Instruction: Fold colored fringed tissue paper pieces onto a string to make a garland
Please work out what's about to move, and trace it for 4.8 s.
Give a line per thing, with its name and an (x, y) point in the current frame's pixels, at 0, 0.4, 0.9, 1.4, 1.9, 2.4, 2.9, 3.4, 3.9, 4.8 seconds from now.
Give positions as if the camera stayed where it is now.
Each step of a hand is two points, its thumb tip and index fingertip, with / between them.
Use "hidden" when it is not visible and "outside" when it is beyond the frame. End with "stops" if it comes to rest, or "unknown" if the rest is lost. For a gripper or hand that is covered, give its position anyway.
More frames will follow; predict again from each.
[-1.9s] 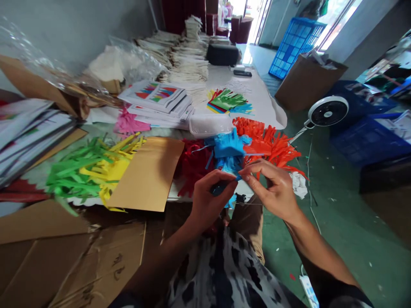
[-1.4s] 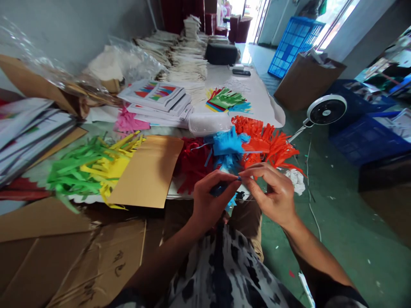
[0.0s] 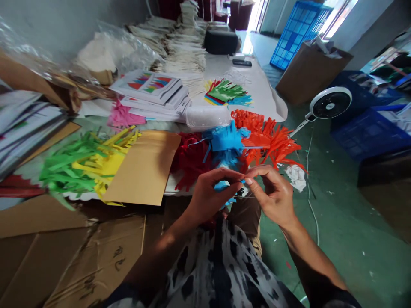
blue fringed tissue tassel: (226, 186) (228, 185) (230, 185) (229, 185) (230, 186) (231, 186) (231, 185) (233, 185) (235, 186) (238, 183)
right hand: (247, 180)/(247, 179) (248, 183)/(249, 178) (250, 184)/(250, 182) (250, 185)/(250, 181) (252, 186)/(255, 185) (253, 184)/(260, 183) (253, 184)/(258, 185) (255, 186)/(257, 184) (255, 187)/(260, 187) (257, 180)/(258, 183)

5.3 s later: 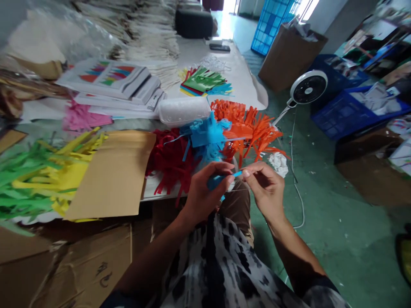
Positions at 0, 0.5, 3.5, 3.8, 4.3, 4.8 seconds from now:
blue fringed tissue tassel: (222, 181) (239, 178) (263, 130) stops
left hand: (233, 177)/(233, 173) (237, 183)/(235, 194) unknown
right hand: (241, 174)/(240, 175) (251, 178)/(248, 178) (200, 148)/(199, 146) (202, 143)/(201, 146) (201, 137)/(203, 138) (204, 125)/(205, 127)

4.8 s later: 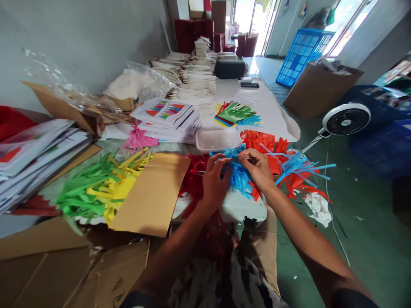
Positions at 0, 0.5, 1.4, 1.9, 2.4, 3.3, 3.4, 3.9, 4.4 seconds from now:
blue fringed tissue piece: (238, 169) (238, 167) (331, 200) (318, 255) (292, 244) (252, 212) (251, 213) (245, 211) (245, 208)
left hand: (229, 168)/(231, 160) (230, 164)/(229, 162) (317, 197)/(319, 186) (314, 232)/(303, 235) (312, 228)/(292, 219) (251, 233)/(258, 216) (249, 230)/(257, 216) (233, 216)/(235, 215) (233, 202)/(228, 204)
right hand: (239, 157)/(239, 159) (244, 149)/(244, 150) (367, 200)/(378, 202) (383, 259)/(311, 213) (322, 232)/(323, 231) (257, 212)/(255, 197) (256, 231)/(252, 207) (260, 219)/(256, 217) (257, 207)/(261, 207)

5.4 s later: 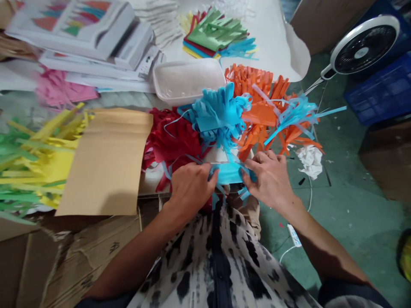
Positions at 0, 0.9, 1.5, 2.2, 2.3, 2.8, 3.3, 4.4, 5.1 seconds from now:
blue fringed tissue piece: (229, 174) (238, 176) (228, 178) (232, 179) (233, 179) (234, 178) (232, 180) (235, 184) (226, 184)
left hand: (215, 170)/(206, 174) (237, 199)/(244, 182) (184, 184)/(184, 185) (223, 187)/(221, 186) (222, 181)/(217, 183) (221, 174)/(213, 175) (211, 189)/(223, 188) (224, 181)/(217, 183) (203, 187)/(213, 186)
right hand: (243, 171)/(245, 170) (283, 185)/(267, 172) (248, 193)/(240, 184) (252, 187)/(248, 185) (251, 184)/(251, 184) (248, 179)/(253, 178) (257, 194)/(244, 185) (250, 185)/(252, 185) (254, 197)/(241, 191)

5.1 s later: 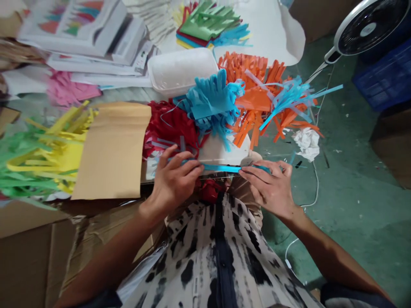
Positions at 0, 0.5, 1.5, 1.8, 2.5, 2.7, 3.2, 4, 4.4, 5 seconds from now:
blue fringed tissue piece: (222, 169) (231, 169) (232, 168) (229, 178) (238, 201) (249, 191) (226, 165) (224, 181) (204, 178) (170, 176)
left hand: (200, 171)/(209, 170) (226, 170)/(226, 171) (219, 170)/(226, 170) (223, 182)/(228, 180) (268, 196)/(257, 180) (270, 177)/(255, 171) (221, 111)/(206, 121) (242, 171)/(232, 169) (215, 154)/(211, 156) (171, 157)/(175, 162)
right hand: (250, 181)/(237, 175) (243, 175)/(239, 172) (248, 171)/(241, 164) (237, 181)/(234, 177) (271, 171)/(265, 172) (267, 155)/(263, 158) (233, 163)/(232, 169) (242, 156)/(236, 164) (213, 96)/(205, 99) (180, 82)/(180, 83)

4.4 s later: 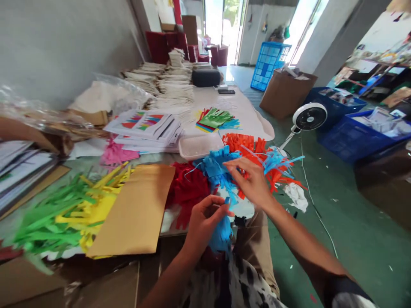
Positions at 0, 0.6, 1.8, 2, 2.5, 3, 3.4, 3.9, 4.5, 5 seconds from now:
blue fringed tissue piece: (222, 226) (196, 225) (191, 258) (191, 259) (192, 263) (192, 265) (191, 264) (196, 264) (199, 254) (216, 236)
left hand: (230, 205)/(226, 206) (198, 207)/(198, 212) (194, 244)/(195, 245) (203, 251)/(204, 254) (207, 251)/(207, 258) (207, 253)/(208, 258) (210, 253)/(210, 255) (213, 254)/(213, 260) (215, 246)/(216, 244) (223, 228)/(220, 224)
right hand: (228, 168)/(222, 168) (199, 151)/(198, 151) (202, 249)/(195, 250) (216, 239)/(206, 242) (219, 245)/(209, 252) (216, 248)/(208, 254) (219, 250)/(209, 251) (221, 247)/(215, 246) (225, 240)/(221, 245) (229, 228)/(226, 221)

